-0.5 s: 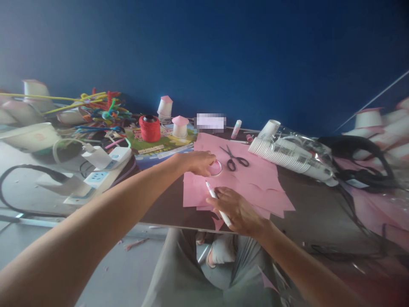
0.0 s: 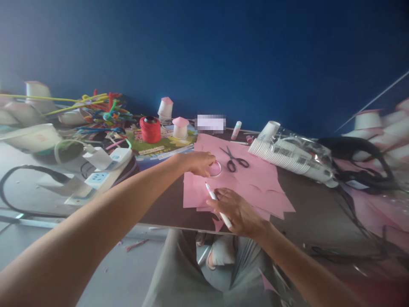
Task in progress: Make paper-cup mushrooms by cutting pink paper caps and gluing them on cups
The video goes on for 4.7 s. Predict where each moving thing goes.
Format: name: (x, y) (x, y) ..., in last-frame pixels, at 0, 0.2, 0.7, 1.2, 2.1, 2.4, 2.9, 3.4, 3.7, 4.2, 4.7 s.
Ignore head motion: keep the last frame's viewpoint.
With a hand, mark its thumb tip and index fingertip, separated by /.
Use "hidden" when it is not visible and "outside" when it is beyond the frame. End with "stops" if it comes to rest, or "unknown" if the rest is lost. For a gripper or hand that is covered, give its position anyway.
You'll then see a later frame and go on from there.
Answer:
white marker pen: (219, 206) (219, 205) (219, 206) (219, 207) (263, 162) (239, 129) (193, 144) (193, 150) (192, 151) (194, 152) (207, 145)
left hand: (209, 176)/(212, 168) (208, 176)/(212, 168) (209, 176)/(211, 168) (208, 176)/(211, 167) (204, 170)/(211, 166) (202, 174)/(211, 170) (220, 182)/(222, 171) (224, 188)/(221, 168) (223, 189)/(222, 168) (222, 188)/(221, 169) (221, 186)/(221, 171)
right hand: (218, 211)/(207, 204) (218, 211)/(207, 204) (218, 211)/(207, 204) (219, 211)/(206, 205) (258, 162)/(250, 152) (235, 124)/(230, 130) (189, 144)/(195, 151) (189, 151)/(196, 155) (189, 152)/(196, 157) (190, 152)/(197, 156) (202, 145)/(208, 151)

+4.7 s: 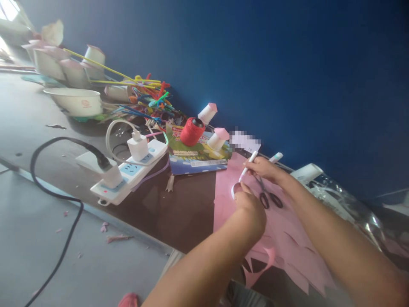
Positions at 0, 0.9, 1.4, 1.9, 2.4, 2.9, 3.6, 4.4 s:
white marker pen: (248, 166) (260, 184) (270, 167) (233, 157) (278, 179) (279, 194) (265, 184) (268, 187)
thin white ring: (238, 192) (246, 193) (248, 167) (214, 164) hidden hidden (212, 162) (212, 162)
left hand: (255, 220)/(255, 200) (245, 191)/(248, 186) (225, 171)/(225, 168) (209, 163)/(210, 156) (233, 171)/(229, 160) (236, 167)/(232, 161) (239, 181)/(240, 178) (241, 185)/(245, 182)
right hand: (243, 165)/(246, 172) (256, 191)/(250, 181) (265, 168)/(261, 159) (230, 156)/(229, 149) (281, 178)/(268, 170) (279, 195)/(268, 183) (282, 182)/(263, 180) (274, 181)/(259, 182)

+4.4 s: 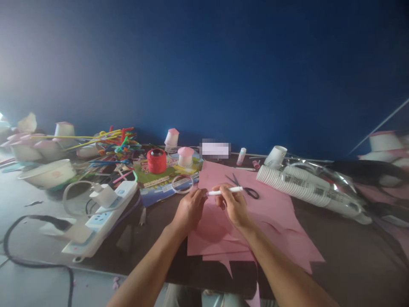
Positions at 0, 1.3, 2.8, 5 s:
white marker pen: (225, 191) (228, 192) (250, 173) hidden
black-handled scissors: (244, 188) (244, 188) (239, 188) (251, 167)
pink paper sheet: (227, 199) (227, 199) (229, 198) (220, 189)
left hand: (205, 197)/(210, 193) (211, 212)/(217, 191) (204, 194)/(204, 196) (198, 184)/(198, 189)
right hand: (223, 186)/(213, 191) (223, 186)/(221, 200) (240, 185)/(247, 178) (253, 173)/(248, 169)

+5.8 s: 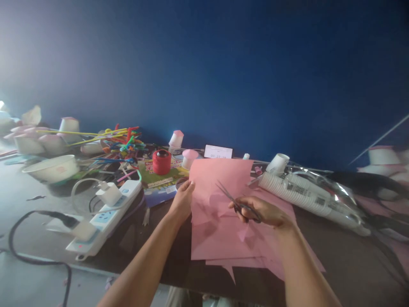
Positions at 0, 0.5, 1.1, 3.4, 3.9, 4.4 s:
black-handled scissors: (238, 204) (236, 209) (234, 200) (221, 197) stops
left hand: (199, 181)/(199, 184) (195, 181)/(196, 179) (206, 191)/(206, 188) stops
right hand: (239, 208)/(229, 207) (237, 213)/(235, 219) (234, 198)/(231, 207) (221, 194)/(217, 206) (221, 194)/(218, 207) (219, 194)/(221, 208)

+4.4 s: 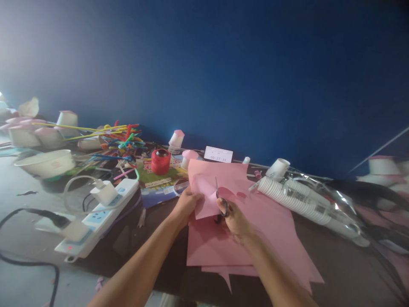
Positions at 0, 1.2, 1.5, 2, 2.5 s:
left hand: (205, 197)/(204, 193) (201, 197)/(203, 188) (199, 196)/(201, 187) (195, 195)/(196, 189) (192, 196)/(195, 189)
right hand: (218, 198)/(220, 212) (215, 203)/(216, 213) (214, 203)/(216, 214) (213, 206)/(212, 215) (215, 209)/(215, 218)

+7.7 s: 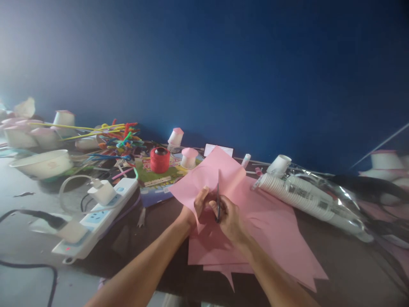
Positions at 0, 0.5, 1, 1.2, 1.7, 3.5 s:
pink paper sheet: hidden hidden (209, 180) (209, 180) (206, 179) (200, 182)
right hand: (211, 204)/(211, 203) (211, 204)/(211, 204) (213, 206)/(213, 207) (213, 205)/(213, 209) (212, 207)/(213, 208) (207, 211)/(208, 209)

